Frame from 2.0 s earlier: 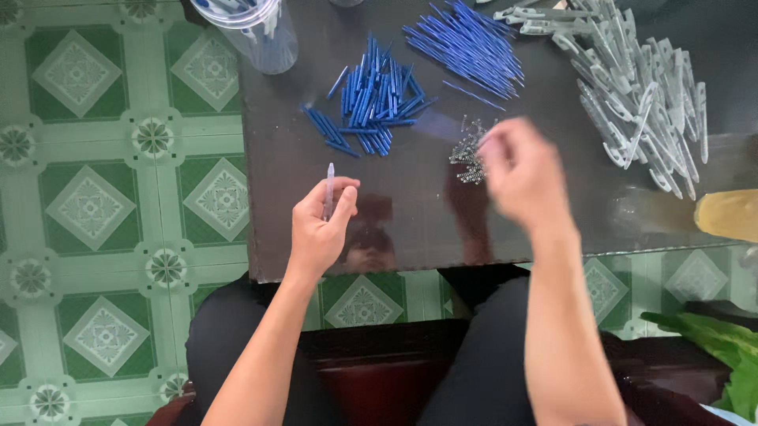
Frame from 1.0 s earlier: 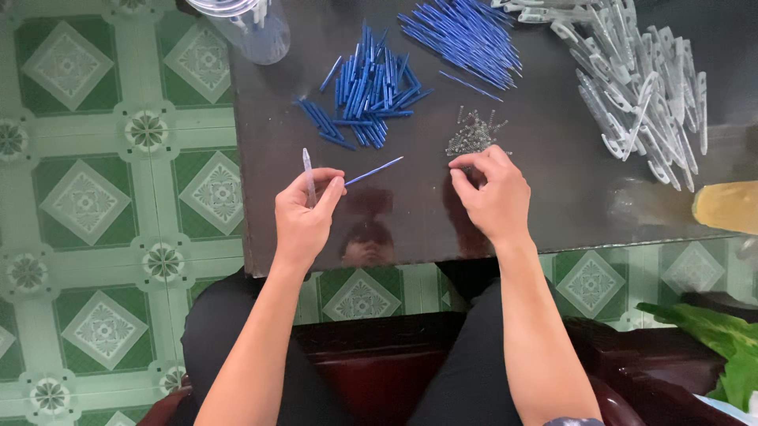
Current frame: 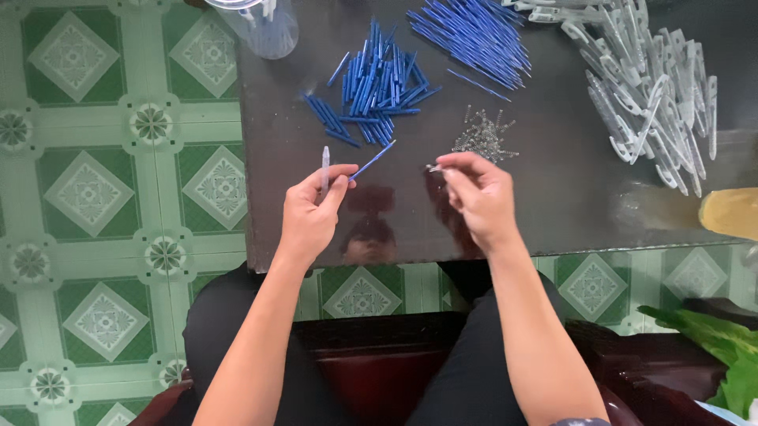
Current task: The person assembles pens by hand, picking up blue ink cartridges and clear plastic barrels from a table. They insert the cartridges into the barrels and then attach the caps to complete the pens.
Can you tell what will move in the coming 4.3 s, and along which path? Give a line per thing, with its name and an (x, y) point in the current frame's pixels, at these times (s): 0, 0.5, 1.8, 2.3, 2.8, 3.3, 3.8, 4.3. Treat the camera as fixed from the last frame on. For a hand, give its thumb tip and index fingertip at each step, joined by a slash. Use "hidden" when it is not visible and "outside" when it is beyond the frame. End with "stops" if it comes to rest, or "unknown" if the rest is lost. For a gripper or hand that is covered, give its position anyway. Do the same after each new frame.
clear pen barrel with white clip: (324, 178) (330, 176) (337, 181) (340, 189) (345, 154) (363, 152) (371, 159) (372, 162)
thin blue ink cartridge: (368, 163) (368, 164) (389, 183) (392, 186) (406, 126) (436, 103) (435, 111) (431, 111)
small metal spring: (435, 168) (432, 161) (418, 176) (411, 178) (424, 105) (462, 74) (463, 82) (458, 82)
left hand: (340, 180)/(352, 172) (342, 183)/(356, 180) (353, 191)/(362, 187) (361, 199)/(366, 192) (373, 154)/(373, 143) (370, 151)/(377, 144) (379, 160)/(383, 153) (380, 161)/(384, 153)
right hand: (446, 171)/(441, 163) (444, 164)/(437, 156) (425, 176)/(418, 170) (418, 178)/(420, 171) (407, 123)/(396, 119) (443, 93)/(432, 92) (448, 97)/(436, 95) (440, 99)/(430, 99)

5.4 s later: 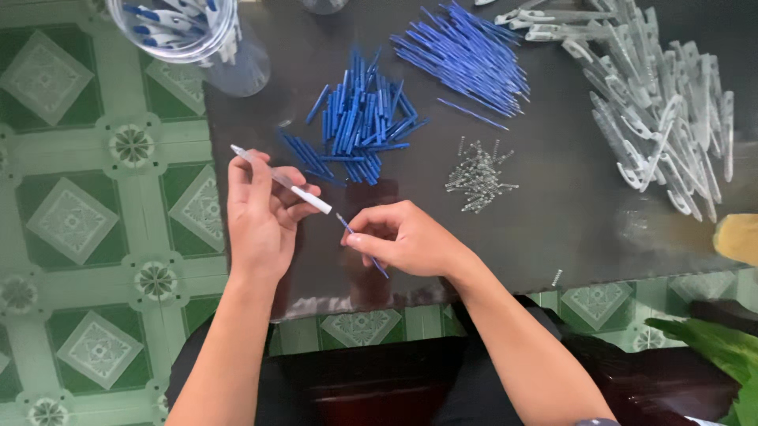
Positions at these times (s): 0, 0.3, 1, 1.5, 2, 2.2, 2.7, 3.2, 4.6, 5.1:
clear pen barrel with white clip: (281, 179) (291, 182) (309, 187) (330, 195) (281, 178) (277, 176) (269, 174) (272, 178) (282, 218) (284, 219)
thin blue ink cartridge: (362, 245) (360, 245) (341, 203) (352, 201) (316, 180) (312, 178) (304, 177) (307, 183) (312, 221) (311, 222)
small metal spring: (557, 278) (557, 278) (557, 278) (557, 278) (557, 278) (558, 278) (485, 186) hidden hidden hidden
left hand: (252, 161)/(259, 160) (267, 162)/(272, 158) (339, 202)/(327, 186) (348, 197)/(337, 190) (299, 176)/(290, 177) (296, 173)/(288, 174) (287, 171)/(275, 168) (294, 174)/(281, 171) (343, 228)/(321, 216) (345, 231)/(324, 218)
right hand: (351, 241)/(347, 247) (352, 243)/(346, 248) (361, 212)/(370, 209) (406, 186)/(378, 172) (574, 270)/(588, 268) (557, 277)/(563, 281) (499, 186)/(494, 179) (464, 147)/(456, 146) (580, 132)/(576, 132) (390, 159)/(392, 153)

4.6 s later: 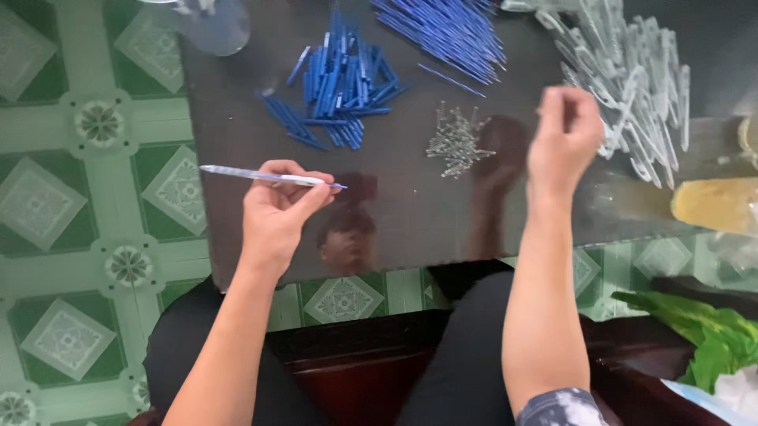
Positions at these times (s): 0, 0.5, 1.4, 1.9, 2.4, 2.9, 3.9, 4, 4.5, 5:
clear pen barrel with white clip: (263, 175) (265, 176) (250, 174) (259, 175) (268, 169) (278, 173) (276, 184) (277, 186) (270, 161) (142, 57)
thin blue ink cartridge: (294, 180) (293, 180) (279, 176) (283, 177) (276, 171) (275, 173) (273, 184) (274, 185) (267, 160) (143, 53)
dark blue pen cap tube: (371, 111) (371, 111) (364, 171) (355, 177) (341, 183) (329, 184) (329, 183) (329, 183) (319, 177) hidden
left hand: (325, 187)/(302, 175) (327, 189)/(306, 176) (309, 179)/(288, 170) (320, 180)/(301, 171) (328, 183)/(322, 173) (335, 192)/(334, 183) (333, 190)/(332, 181) (335, 191)/(334, 181) (327, 183)/(331, 177) (140, 104)/(158, 90)
right hand: (550, 93)/(547, 94) (371, 119)/(373, 113) (355, 178)/(365, 169) (345, 188)/(351, 176) (350, 191)/(335, 182) (340, 193)/(338, 186) (343, 189)/(339, 184) (343, 189)/(338, 187) (331, 194)/(329, 181) (340, 176)/(338, 176)

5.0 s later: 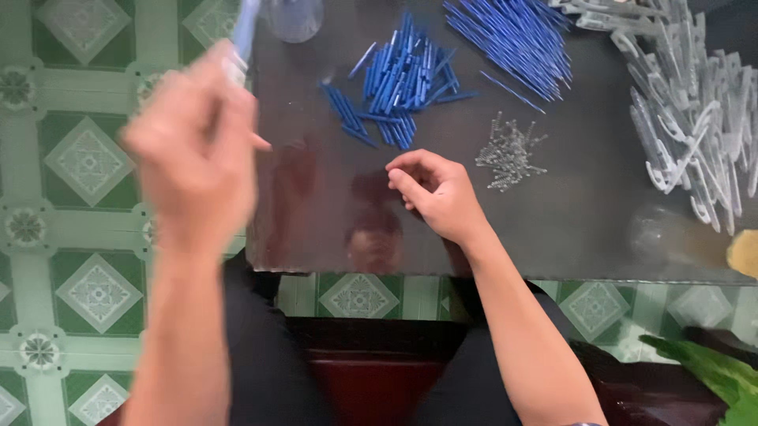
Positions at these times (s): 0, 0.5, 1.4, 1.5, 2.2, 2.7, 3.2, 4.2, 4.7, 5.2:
clear pen barrel with white clip: hidden hidden (398, 159) (364, 184) (348, 173) (358, 180) (357, 178) (351, 175) (346, 171) (341, 171)
thin blue ink cartridge: (513, 92) (513, 92) (513, 92) (513, 92) (539, 88) (424, 189) (415, 183) (411, 179) (414, 172) (408, 170)
small metal spring: hidden hidden hidden hidden hidden hidden hidden hidden (446, 157) (428, 160)
left hand: (234, 80)/(249, 69) (295, 37)/(298, 31) (395, 202)/(400, 173) (385, 186)/(392, 186) (358, 172)/(377, 186) (392, 194)/(397, 192) (391, 194)/(397, 188) (387, 189)/(395, 184) (383, 188)/(391, 181) (382, 185)/(388, 180)
right hand: (393, 175)/(390, 175) (430, 164)/(422, 163) (420, 184)/(425, 168) (380, 211)/(384, 191) (568, 112)/(567, 109) (461, 175)/(457, 174) (503, 125)/(506, 120) (510, 113)/(512, 121) (460, 148)/(461, 139) (438, 158)/(441, 147)

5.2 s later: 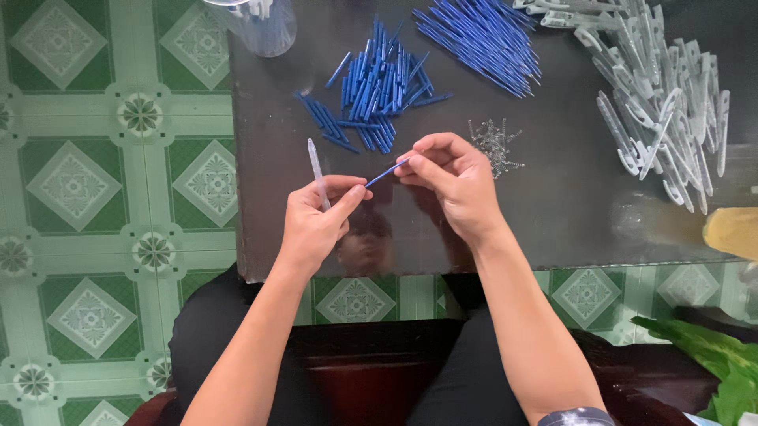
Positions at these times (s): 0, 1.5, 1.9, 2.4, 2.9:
clear pen barrel with white clip: (319, 179) (291, 164) (307, 167) (288, 166) (235, 158)
thin blue ink cartridge: (385, 173) (347, 212) (339, 188) (324, 172) (272, 158)
left hand: (360, 190)/(366, 184) (296, 162)/(309, 151) (320, 167)/(343, 170) (311, 164)/(323, 163) (258, 151)/(269, 150)
right hand: (412, 160)/(415, 149) (362, 219)/(353, 216) (358, 197)/(360, 188) (379, 151)/(372, 150) (372, 166)/(368, 162)

